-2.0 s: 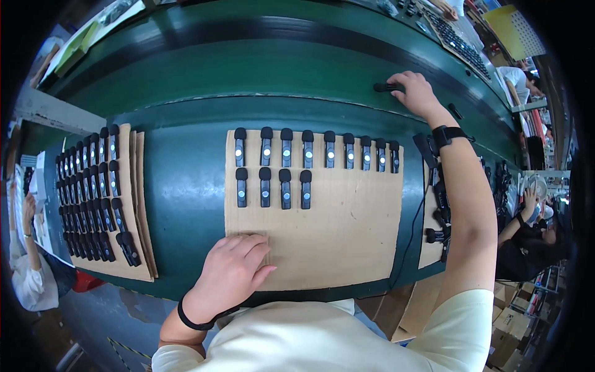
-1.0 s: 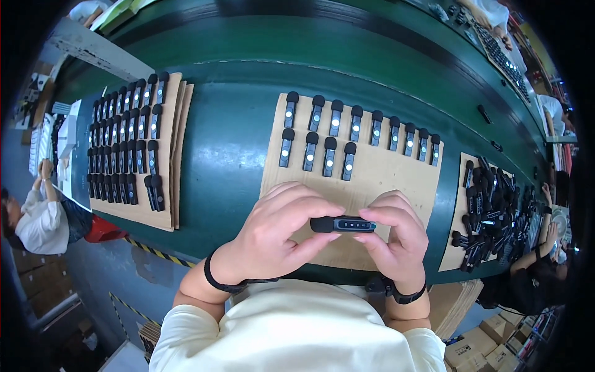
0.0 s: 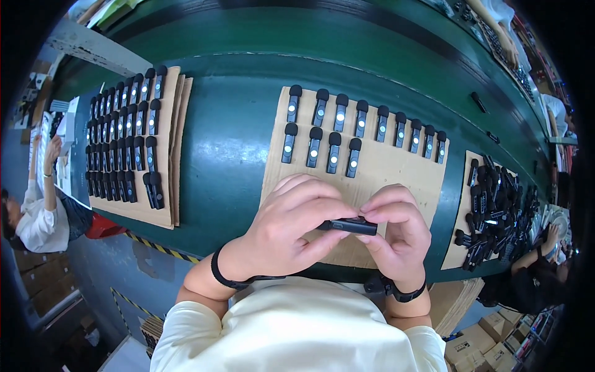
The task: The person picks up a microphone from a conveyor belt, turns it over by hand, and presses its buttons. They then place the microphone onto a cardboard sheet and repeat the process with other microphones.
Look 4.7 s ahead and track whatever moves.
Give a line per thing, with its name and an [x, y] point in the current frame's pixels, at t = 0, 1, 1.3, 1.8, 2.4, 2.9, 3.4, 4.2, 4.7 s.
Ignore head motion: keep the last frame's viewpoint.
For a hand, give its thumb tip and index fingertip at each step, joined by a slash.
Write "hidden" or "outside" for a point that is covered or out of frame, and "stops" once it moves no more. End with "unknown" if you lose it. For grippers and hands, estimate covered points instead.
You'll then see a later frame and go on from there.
black clip-on microphone: [348, 226] [373, 169] [375, 161] stops
black clip-on microphone: [493, 137] [493, 137] [493, 137] [475, 120] [460, 87] [437, 174] [383, 229] [372, 229] [417, 197]
black clip-on microphone: [479, 101] [479, 101] [479, 101] [479, 101] [448, 72] [383, 169] [336, 225] [343, 227] [393, 174]
left hand: [339, 232]/[350, 214] [321, 234]/[327, 210] [321, 235]/[328, 212] [321, 231]/[325, 210] [320, 232]/[325, 211] [330, 209]/[334, 172] [330, 238]/[336, 214] [336, 233]/[343, 216] [327, 238]/[334, 215]
right hand: [352, 235]/[367, 215] [372, 194]/[374, 185] [381, 185]/[384, 174] [475, 125]/[474, 116] [453, 89]/[455, 84] [399, 201]/[403, 182] [354, 235]/[363, 215] [350, 245]/[352, 222] [397, 194]/[399, 176]

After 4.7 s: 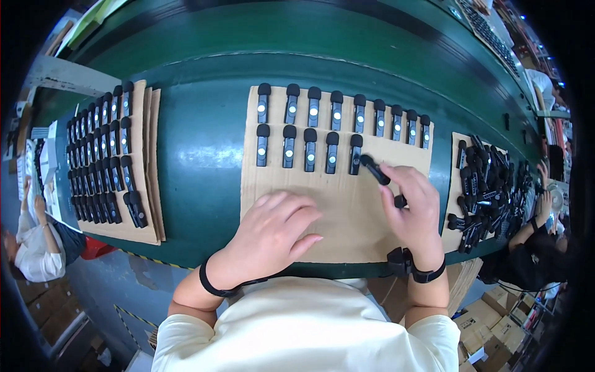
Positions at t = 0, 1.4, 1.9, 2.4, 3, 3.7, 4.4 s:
black clip-on microphone: [400, 201] [334, 231] [332, 226] [330, 232] [329, 227] [329, 221] [361, 201]
black clip-on microphone: [375, 169] [377, 157] stops
left hand: [314, 239]/[318, 215] [325, 241]/[330, 213] [325, 236]/[327, 210] [325, 236]/[330, 216] [329, 238]/[336, 212] [332, 231]/[337, 209] [324, 226]/[330, 196]
right hand: [382, 186]/[383, 168] [339, 252]/[341, 211] [336, 235]/[348, 215] [337, 236]/[354, 216] [341, 233]/[355, 215] [350, 227]/[352, 207] [369, 216]/[372, 199]

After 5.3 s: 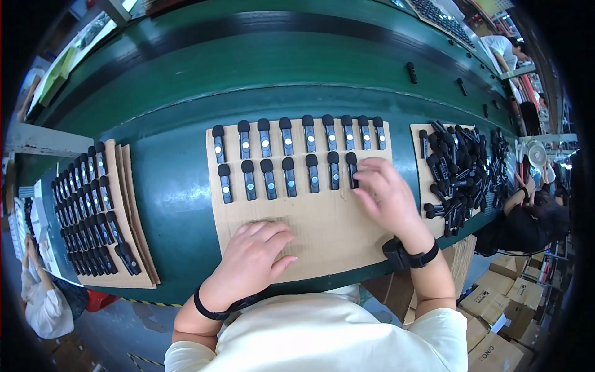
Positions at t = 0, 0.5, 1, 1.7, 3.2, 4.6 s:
black clip-on microphone: [412, 73] [412, 73] [392, 62] [323, 231] [312, 250] [285, 253]
right hand: [365, 187]/[363, 176] [404, 87]/[408, 76] [398, 78]/[400, 73] [352, 218]/[356, 197] [323, 251]/[335, 223] [310, 254]/[319, 235]

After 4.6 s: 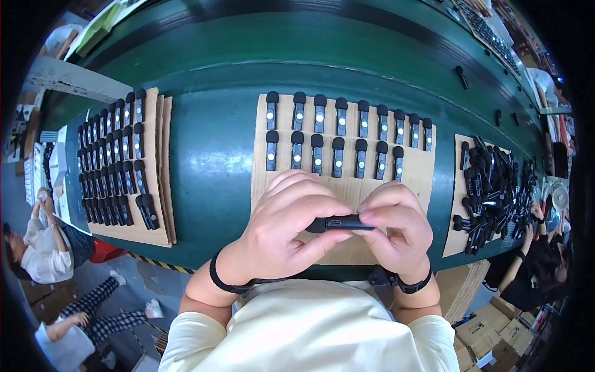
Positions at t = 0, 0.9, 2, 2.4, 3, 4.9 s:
black clip-on microphone: [340, 223] [419, 175] [413, 166] stops
black clip-on microphone: [462, 77] [462, 77] [462, 77] [431, 62] [346, 226] [328, 229]
left hand: [344, 235]/[345, 211] [323, 240]/[326, 220] [321, 241]/[323, 221] [323, 241]/[325, 220] [331, 238]/[339, 208] [335, 236]/[338, 215]
right hand: [349, 235]/[364, 216] [420, 195]/[425, 186] [440, 87]/[437, 74] [437, 76]/[434, 66] [362, 233]/[360, 213] [355, 233]/[353, 212]

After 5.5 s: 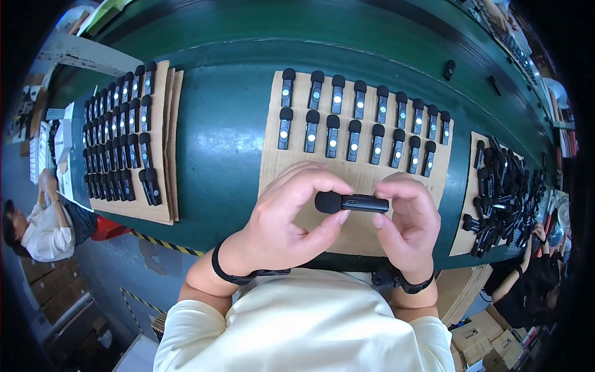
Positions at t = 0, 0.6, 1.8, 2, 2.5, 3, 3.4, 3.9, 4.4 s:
black clip-on microphone: [351, 203] [356, 209] [447, 169] [439, 173] [441, 162] stops
black clip-on microphone: [449, 70] [449, 70] [449, 70] [449, 70] [449, 70] [449, 70] [449, 70] [355, 10] [310, 185]
black clip-on microphone: [495, 85] [495, 85] [495, 85] [495, 85] [495, 85] [495, 85] [500, 105] [505, 131] [431, 205]
left hand: [339, 215]/[344, 187] [352, 226]/[344, 205] [332, 225]/[336, 207] [331, 227]/[336, 208] [334, 230]/[338, 210] [347, 61]/[334, 59] [345, 31]/[330, 28] [353, 24]/[338, 20] [310, 196]/[310, 165]
right hand: [370, 214]/[376, 187] [357, 220]/[354, 201] [445, 189]/[449, 184] [437, 195]/[440, 191] [448, 181]/[451, 172] [462, 76]/[461, 63] [446, 57]/[443, 49] [504, 145]/[498, 116] [409, 208]/[409, 171]

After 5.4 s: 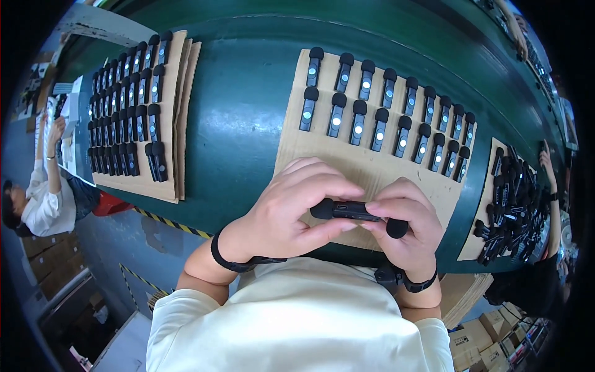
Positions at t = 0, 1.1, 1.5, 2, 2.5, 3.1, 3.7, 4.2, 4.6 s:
black clip-on microphone: [345, 210] [298, 165] [300, 151] [297, 148] [297, 148] [297, 148] [297, 148] [297, 148] [295, 152]
black clip-on microphone: [396, 227] [399, 185] [385, 189] [362, 207] [364, 210] [360, 209] [364, 205] [326, 171] [318, 170]
left hand: [348, 220]/[353, 197] [290, 187]/[298, 171] [292, 181]/[300, 156] [340, 221]/[348, 188] [346, 217]/[355, 195] [350, 218]/[355, 194] [345, 212]/[355, 192] [302, 196]/[300, 173] [287, 182]/[292, 160]
right hand: [359, 223]/[369, 205] [390, 198]/[393, 171] [380, 201]/[383, 177] [359, 213]/[363, 196] [362, 219]/[373, 197] [359, 218]/[371, 199] [367, 215]/[379, 196] [340, 193]/[339, 178] [330, 198]/[324, 184]

